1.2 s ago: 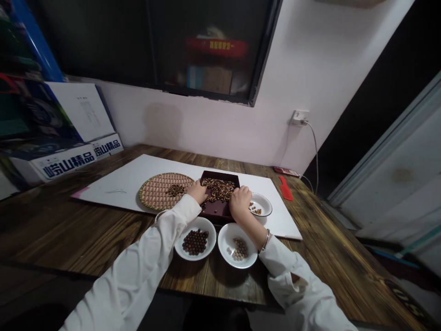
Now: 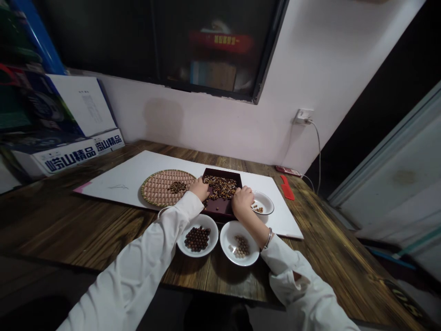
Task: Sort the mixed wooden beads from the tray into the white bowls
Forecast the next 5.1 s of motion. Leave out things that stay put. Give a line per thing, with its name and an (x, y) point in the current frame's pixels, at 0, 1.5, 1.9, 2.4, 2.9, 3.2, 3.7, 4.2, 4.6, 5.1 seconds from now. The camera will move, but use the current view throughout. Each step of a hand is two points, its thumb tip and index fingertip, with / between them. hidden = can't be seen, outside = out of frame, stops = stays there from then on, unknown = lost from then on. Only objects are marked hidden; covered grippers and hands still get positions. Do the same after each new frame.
right hand: (241, 193)/(241, 194) (242, 193)/(241, 195) (241, 194)/(241, 195) (239, 194)/(240, 194) (235, 195)/(241, 188) (235, 194)/(241, 188) (227, 193)/(227, 187) (222, 196)/(219, 195) stops

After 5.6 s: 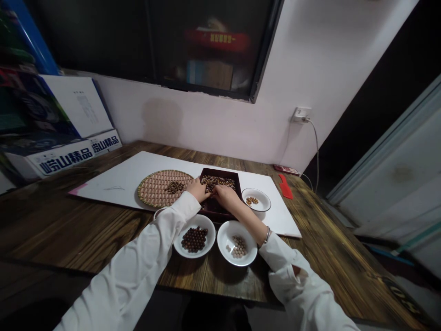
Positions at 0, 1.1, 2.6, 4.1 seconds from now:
right hand: (214, 195)/(214, 193) (214, 192)/(209, 191) (203, 204)/(206, 201) (206, 217)/(201, 213)

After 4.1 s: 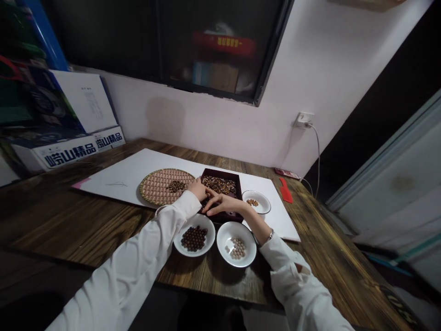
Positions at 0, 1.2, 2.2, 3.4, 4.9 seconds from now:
right hand: (207, 216)/(202, 213) (200, 222)/(196, 214) (200, 222)/(195, 215) (200, 220)/(196, 218) (204, 211)/(200, 211)

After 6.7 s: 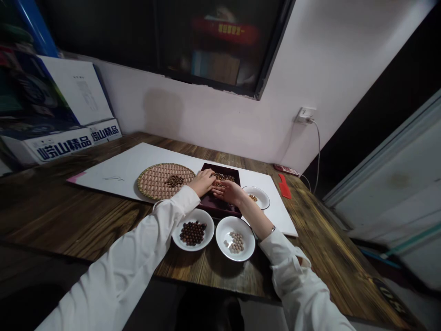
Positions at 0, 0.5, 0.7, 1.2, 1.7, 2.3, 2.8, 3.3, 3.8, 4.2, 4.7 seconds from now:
handful of dark wooden beads: (218, 188) (222, 187) (223, 187) (223, 187) (223, 195) (228, 201) stops
right hand: (220, 183)/(217, 181) (222, 183)/(219, 178) (222, 184)/(218, 177) (224, 186)/(223, 178) (224, 186)/(225, 177) (230, 183)/(231, 175) (235, 182)/(232, 175) (240, 181)/(236, 175) (242, 182)/(239, 175) (243, 183)/(242, 176) (245, 183)/(243, 177)

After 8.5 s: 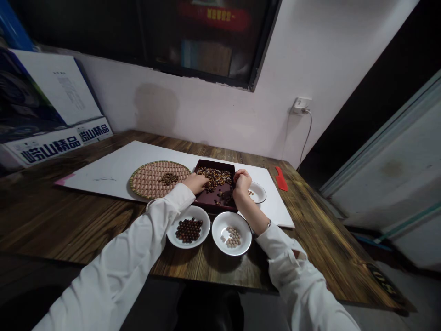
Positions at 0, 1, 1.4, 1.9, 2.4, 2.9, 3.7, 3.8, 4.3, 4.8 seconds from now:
left hand: (204, 186)/(207, 187) (204, 185)/(209, 186) (204, 186)/(209, 186) (205, 186)/(210, 184) (209, 183)/(214, 180) (210, 184)/(214, 181) (212, 183)/(214, 182) (211, 182)/(214, 182) (211, 183)/(218, 181) (211, 183)/(218, 181)
right hand: (237, 177)/(238, 174) (236, 177)/(237, 172) (234, 177)/(234, 173) (218, 178)/(219, 174) (212, 179)/(212, 177) (212, 179)/(212, 178) (215, 180)/(215, 176) stops

